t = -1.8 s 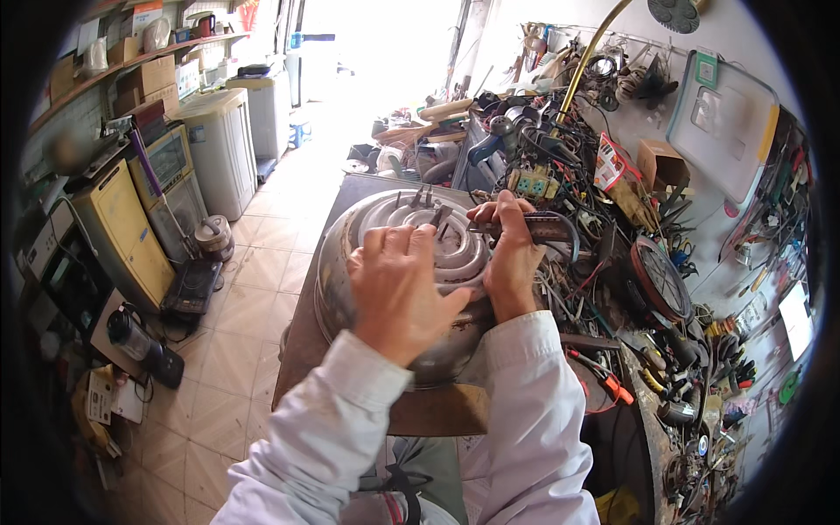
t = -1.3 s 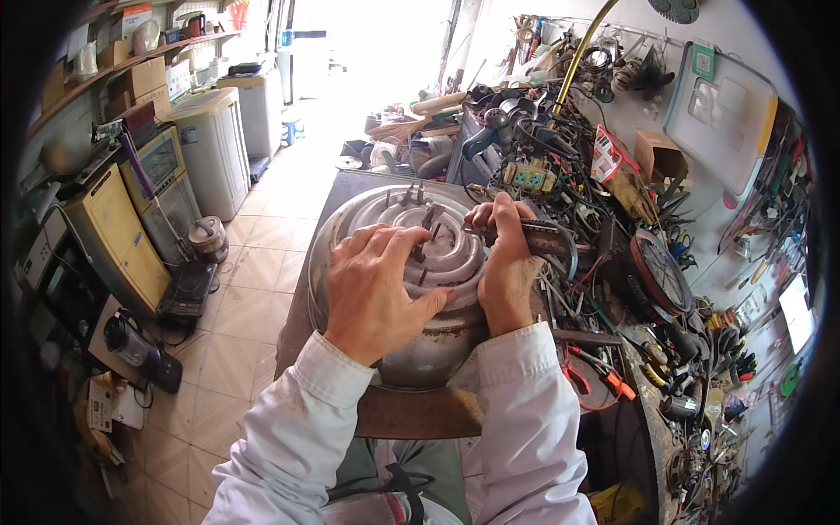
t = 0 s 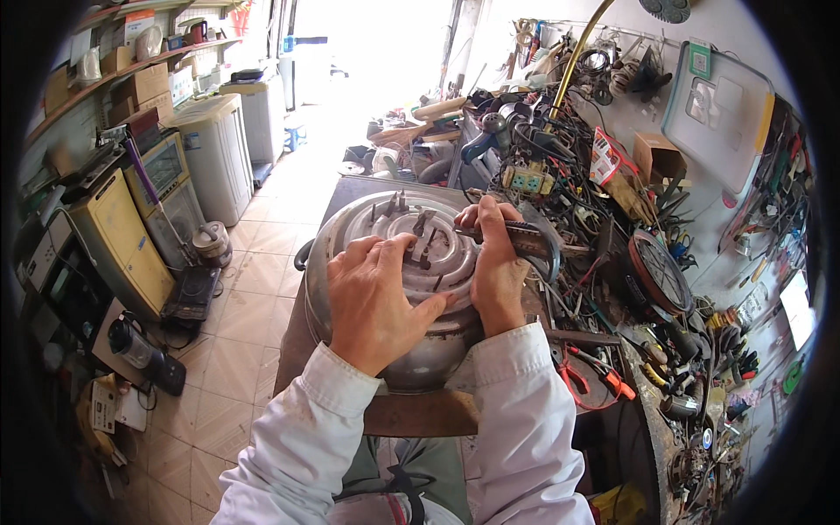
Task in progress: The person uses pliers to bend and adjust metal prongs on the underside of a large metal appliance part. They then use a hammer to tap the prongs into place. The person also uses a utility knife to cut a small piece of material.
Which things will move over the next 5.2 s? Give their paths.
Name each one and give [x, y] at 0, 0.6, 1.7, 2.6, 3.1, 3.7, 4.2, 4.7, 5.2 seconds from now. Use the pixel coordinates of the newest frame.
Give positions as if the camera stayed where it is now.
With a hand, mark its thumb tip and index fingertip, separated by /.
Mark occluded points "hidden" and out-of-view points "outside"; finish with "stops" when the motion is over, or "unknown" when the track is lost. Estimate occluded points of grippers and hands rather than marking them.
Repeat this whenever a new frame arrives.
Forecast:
cutting tool with dark blue curved handle: [524, 240] [536, 246] [522, 240] [530, 239] [537, 243] [540, 247] [526, 234] [534, 232] [537, 235]
left hand: [443, 295]/[409, 239] [445, 297]/[413, 243] [437, 298]/[408, 256] [440, 302]/[412, 260] [439, 304]/[411, 262] [437, 305]/[410, 266] [452, 287]/[415, 249] stops
right hand: [490, 199]/[472, 220] [499, 207]/[484, 224] [484, 204]/[470, 220] [488, 206]/[480, 226] [493, 206]/[490, 232] [498, 210]/[495, 236] [491, 196]/[470, 212] [488, 200]/[491, 227] [487, 205]/[494, 229]

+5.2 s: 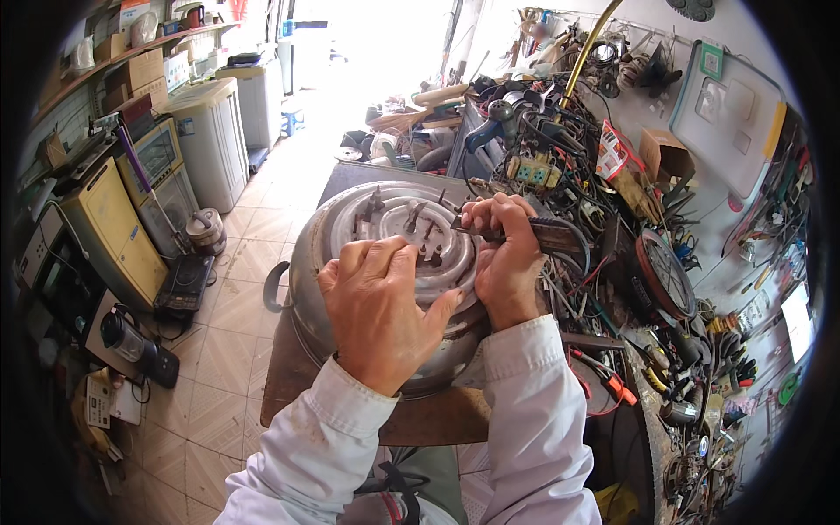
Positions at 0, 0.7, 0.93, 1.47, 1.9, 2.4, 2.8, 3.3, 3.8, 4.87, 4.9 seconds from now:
cutting tool with dark blue curved handle: [547, 235] [529, 239] [531, 241] [536, 245] [541, 249] [521, 245] [539, 249] [507, 236] [527, 239] [516, 243] [518, 240]
right hand: [494, 200]/[500, 227] [484, 198]/[474, 215] [493, 196]/[471, 215] [493, 200]/[475, 224] [500, 201]/[481, 224] [493, 199]/[471, 216] [494, 209]/[485, 225] [464, 194]/[447, 214] [478, 197]/[475, 223] [480, 200]/[464, 216] [480, 199]/[461, 213]

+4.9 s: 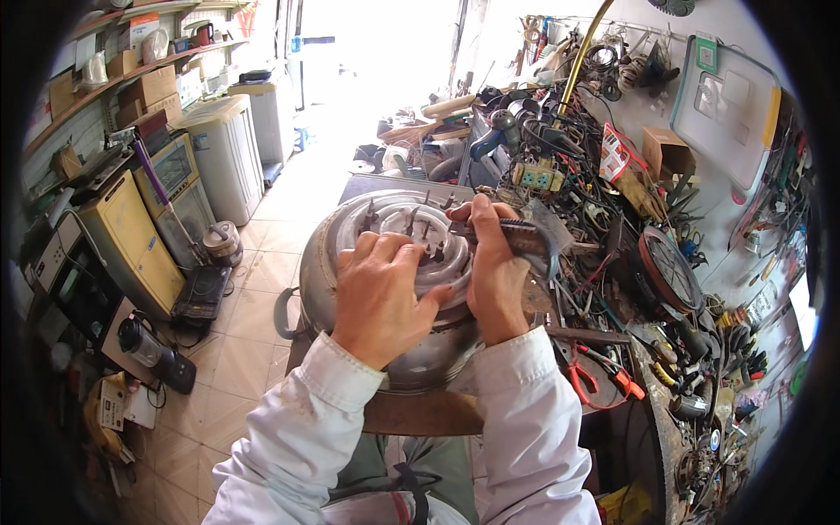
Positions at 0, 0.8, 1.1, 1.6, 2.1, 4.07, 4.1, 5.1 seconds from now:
large metal electric pot with prongs: [395, 286] [416, 282] [421, 281] [419, 284] [416, 283] [425, 273] [423, 272] [417, 265]
cutting tool with dark blue curved handle: [518, 238] [528, 238] [538, 244] [533, 249] [541, 251] [556, 258] [558, 259] [568, 265]
left hand: [443, 289]/[418, 251] [457, 297]/[445, 253] [460, 298]/[444, 255] [460, 299]/[447, 259] [463, 299]/[451, 258] [476, 351]/[467, 282] [474, 359]/[466, 284] [479, 373]/[476, 300]
right hand: [481, 201]/[465, 215] [495, 201]/[480, 222] [499, 205]/[488, 224] [497, 208]/[483, 225] [506, 209]/[489, 224] [522, 215]/[513, 239] [524, 216]/[516, 243] [546, 225]/[538, 252]

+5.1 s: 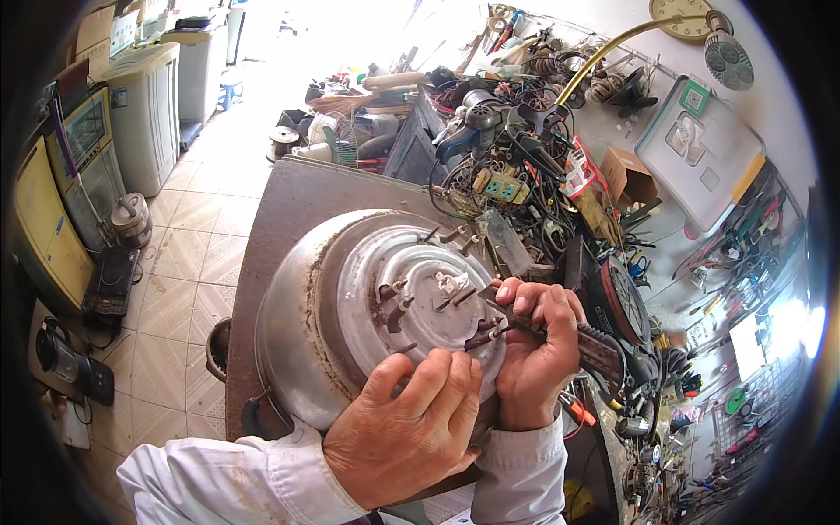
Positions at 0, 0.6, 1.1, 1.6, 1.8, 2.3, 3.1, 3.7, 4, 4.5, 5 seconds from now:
cutting tool with dark blue curved handle: [581, 343] [586, 341] [591, 346] [589, 354] [586, 350] [592, 325] [593, 338] [594, 329] [600, 322] [601, 344] [602, 333]
right hand: [561, 291]/[543, 320] [556, 291]/[546, 318] [558, 298]/[551, 324] [568, 302]/[551, 331] [570, 296]/[547, 324] [566, 280]/[549, 302] [575, 288]/[553, 320] [579, 281]/[551, 307] [563, 277]/[546, 302] [573, 288]/[555, 320] [568, 287]/[553, 312]

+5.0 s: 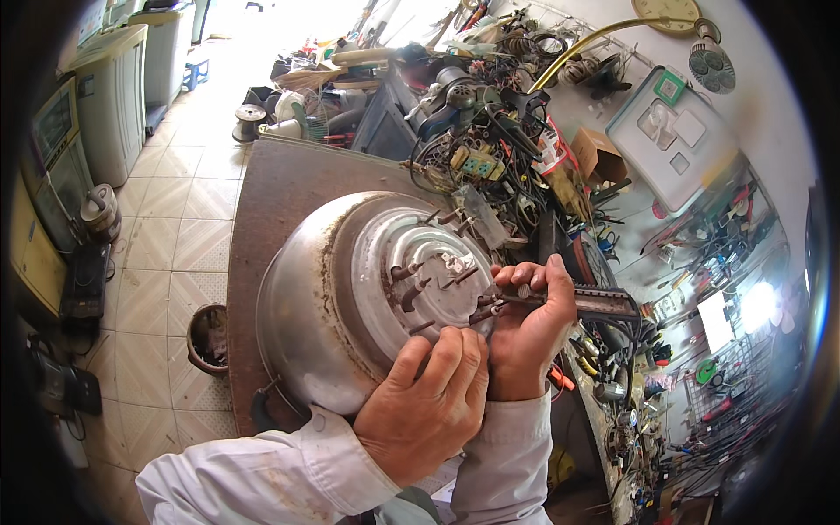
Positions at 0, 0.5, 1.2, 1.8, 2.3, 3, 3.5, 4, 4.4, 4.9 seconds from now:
large metal electric pot with prongs: [374, 302] [376, 300] [375, 300] [374, 301] [390, 304] [394, 316] stops
cutting tool with dark blue curved handle: [585, 303] [586, 306] [587, 300] [587, 306] [675, 325] [510, 273] [508, 294] stops
long black-handled screwdriver: hidden hidden hidden hidden hidden hidden [502, 330] [550, 321] [541, 385] [523, 403]
left hand: [464, 405]/[469, 342] [464, 410]/[472, 340] [464, 409]/[473, 338] [465, 414]/[471, 343] [460, 407]/[463, 340] [460, 425]/[443, 365] [457, 417]/[451, 355] [457, 392]/[459, 341] [404, 291]/[373, 231] [405, 303]/[376, 257]
right hand: [554, 261]/[541, 284] [584, 260]/[555, 268] [573, 251]/[545, 279] [569, 255]/[541, 284] [642, 267]/[612, 292] [502, 284]/[522, 280] [503, 343]/[511, 335] [565, 336]/[560, 333] [575, 409]/[569, 389] [562, 427]/[560, 402]

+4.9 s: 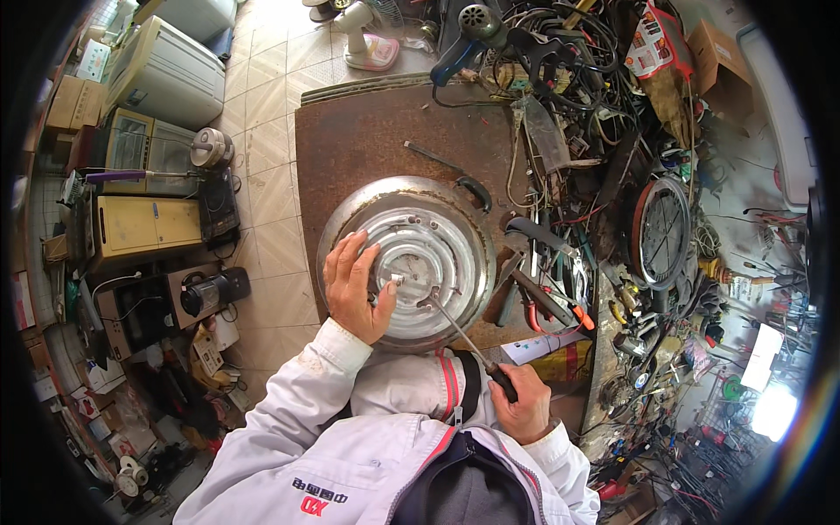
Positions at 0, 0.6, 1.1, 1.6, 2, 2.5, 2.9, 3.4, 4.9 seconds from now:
long black-handled screwdriver: [478, 353] [461, 358] [451, 354] [449, 354] [450, 356] [442, 364] [433, 358] [444, 358] [487, 353]
left hand: [391, 281]/[374, 247] [396, 290]/[383, 259] stops
right hand: [493, 384]/[502, 368] [464, 391]/[468, 399] [447, 384]/[463, 389] [445, 382]/[461, 390] [447, 388]/[460, 392] [440, 388]/[430, 400] [422, 384]/[433, 394] [430, 387]/[443, 399] [488, 392]/[507, 363]

